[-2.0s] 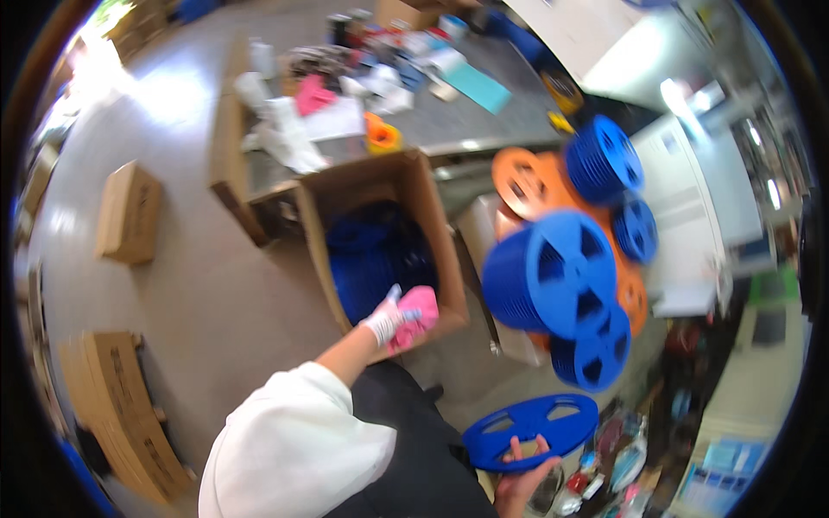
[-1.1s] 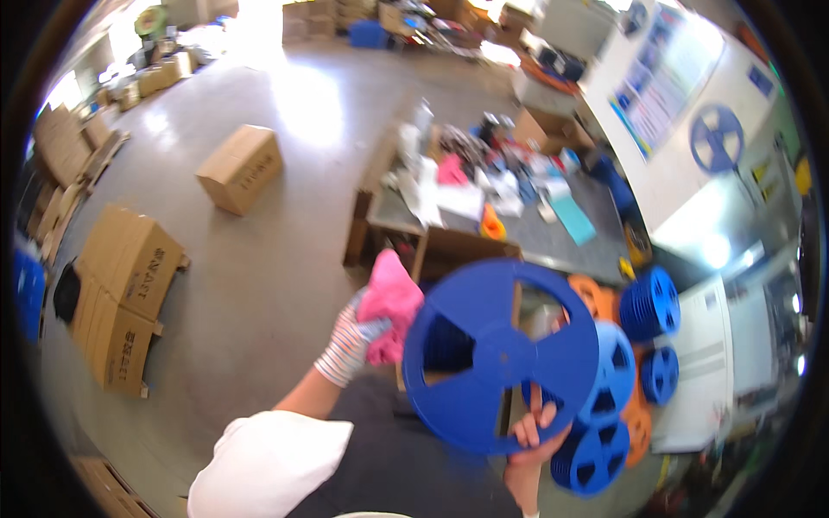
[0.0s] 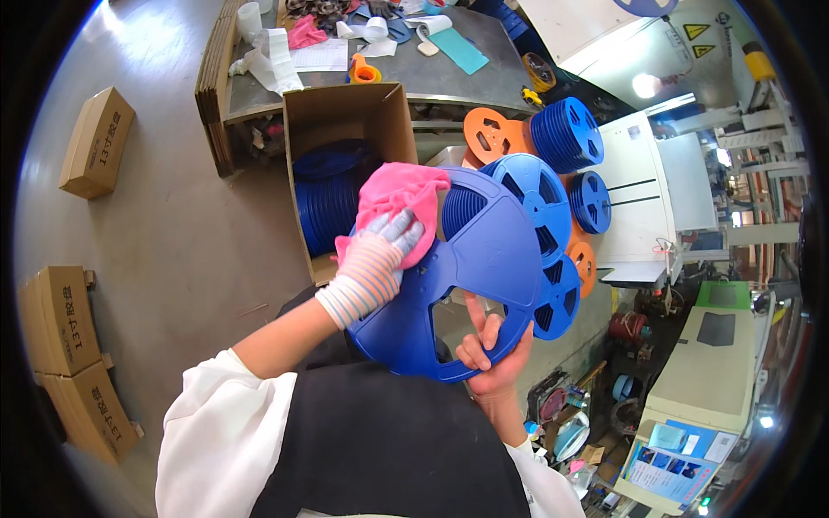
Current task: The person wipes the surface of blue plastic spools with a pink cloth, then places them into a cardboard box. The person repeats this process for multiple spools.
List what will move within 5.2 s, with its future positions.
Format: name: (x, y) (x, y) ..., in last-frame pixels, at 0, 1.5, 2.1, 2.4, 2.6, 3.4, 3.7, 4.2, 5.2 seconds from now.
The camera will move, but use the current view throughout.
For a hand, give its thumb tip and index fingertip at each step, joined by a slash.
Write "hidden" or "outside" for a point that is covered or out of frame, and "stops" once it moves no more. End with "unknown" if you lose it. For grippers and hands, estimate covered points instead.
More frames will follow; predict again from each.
pink cloth: (399, 205) (342, 166) (389, 281) (382, 255) (342, 203) (356, 233) (357, 291) (320, 281) (336, 143)
blue plastic spool: (443, 272) (420, 259) (423, 265) (433, 270) (443, 269) (441, 234) (413, 189) (400, 189) (389, 169)
left hand: (403, 265)/(425, 228) (338, 201)/(341, 161) (361, 348)/(392, 343) (346, 302)/(380, 284) (310, 245)/(331, 217) (340, 261)/(348, 233) (337, 260)/(356, 259) (303, 250)/(324, 250) (374, 189)/(377, 155)
right hand: (534, 314)/(495, 345) (528, 307)/(495, 337) (520, 291)/(490, 317) (528, 304)/(497, 331) (531, 312)/(505, 334) (577, 260)/(520, 238) (517, 283)/(525, 247) (447, 295)/(488, 236) (478, 162)/(432, 157)

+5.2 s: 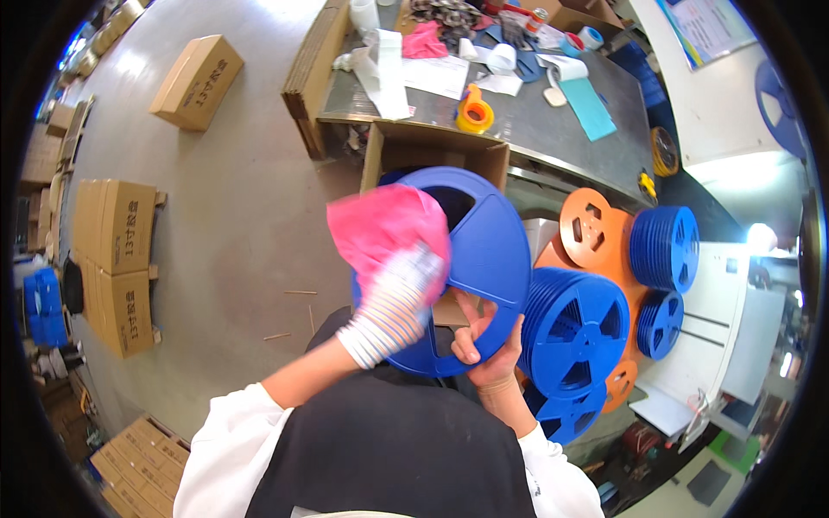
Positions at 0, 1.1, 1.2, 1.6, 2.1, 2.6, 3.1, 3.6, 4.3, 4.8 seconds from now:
pink cloth: (389, 233) (296, 285) (288, 292) (291, 284) (337, 265) (358, 306) (387, 293) (386, 275) (400, 269) (428, 286)
blue plastic spool: (443, 269) (387, 210) (376, 202) (353, 210) (401, 264) (500, 253) (460, 245) (460, 245) hidden hidden
blue plastic spool: (419, 189) (419, 189) (419, 189) (419, 189) (419, 189) (419, 189) (419, 189) (417, 191) (473, 196) (461, 203)
left hand: (413, 297)/(427, 263) (277, 244)/(308, 235) (262, 245)/(300, 235) (278, 254)/(297, 239) (336, 229)/(356, 236) (369, 281)/(373, 284) (396, 270)/(386, 263) (385, 270)/(363, 255) (396, 260)/(383, 251) (425, 276)/(411, 263)
right hand: (530, 311)/(488, 280) (466, 222)/(427, 214) (447, 202)/(415, 200) (444, 221)/(447, 199) (441, 318)/(439, 316) (508, 286)/(496, 290) (462, 259)/(485, 250) (445, 224)/(440, 196) (533, 237)/(514, 237) (520, 244)/(504, 245)

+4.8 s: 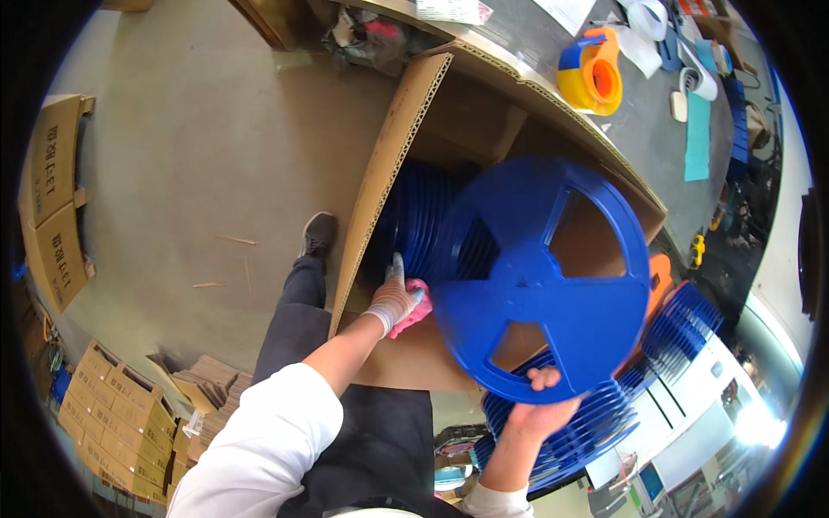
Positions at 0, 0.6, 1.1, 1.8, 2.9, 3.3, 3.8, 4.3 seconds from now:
pink cloth: (414, 304) (406, 284) (412, 288) (406, 290) (318, 385) (333, 387) outside outside
blue plastic spool: (538, 278) (489, 293) (484, 299) (478, 308) (513, 490) (507, 515) outside outside
left hand: (415, 290)/(397, 258) (396, 267)/(410, 290) (396, 270)/(412, 289) (395, 300)/(406, 311) (327, 388)/(337, 329) (342, 392)/(353, 331) outside/(484, 502) outside
right hand: (586, 379)/(565, 370) (539, 367)/(531, 367) (530, 371)/(522, 368) (521, 378)/(512, 376) (477, 517)/outside outside outside outside

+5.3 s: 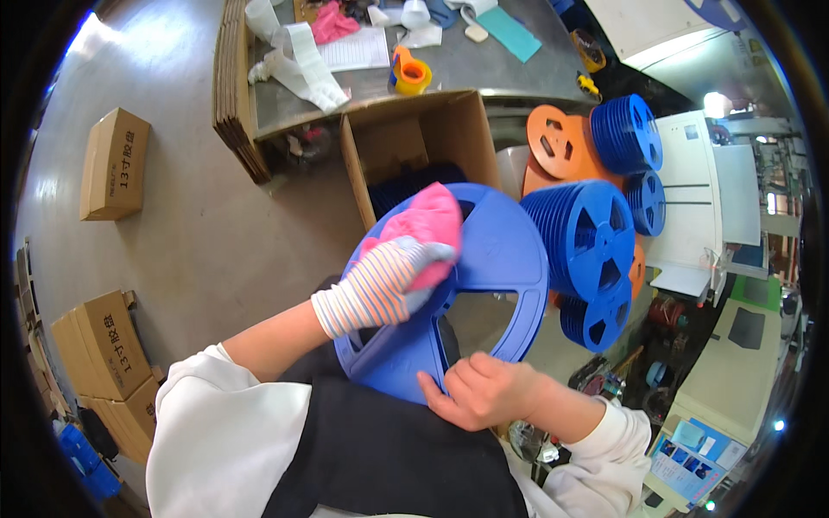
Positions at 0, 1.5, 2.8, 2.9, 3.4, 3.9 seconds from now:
pink cloth: (421, 233) (280, 237) (359, 260) (365, 257) (367, 259) (371, 260)
blue plastic spool: (443, 291) (469, 235) hidden hidden hidden hidden
left hand: (425, 277)/(450, 250) (265, 234)/(256, 212) (364, 228)/(356, 218) stops
right hand: (450, 384)/(439, 373) (532, 311)/(525, 297) (487, 185)/(491, 184) (487, 186)/(496, 182) (374, 219)/(371, 197) (390, 229)/(388, 204)

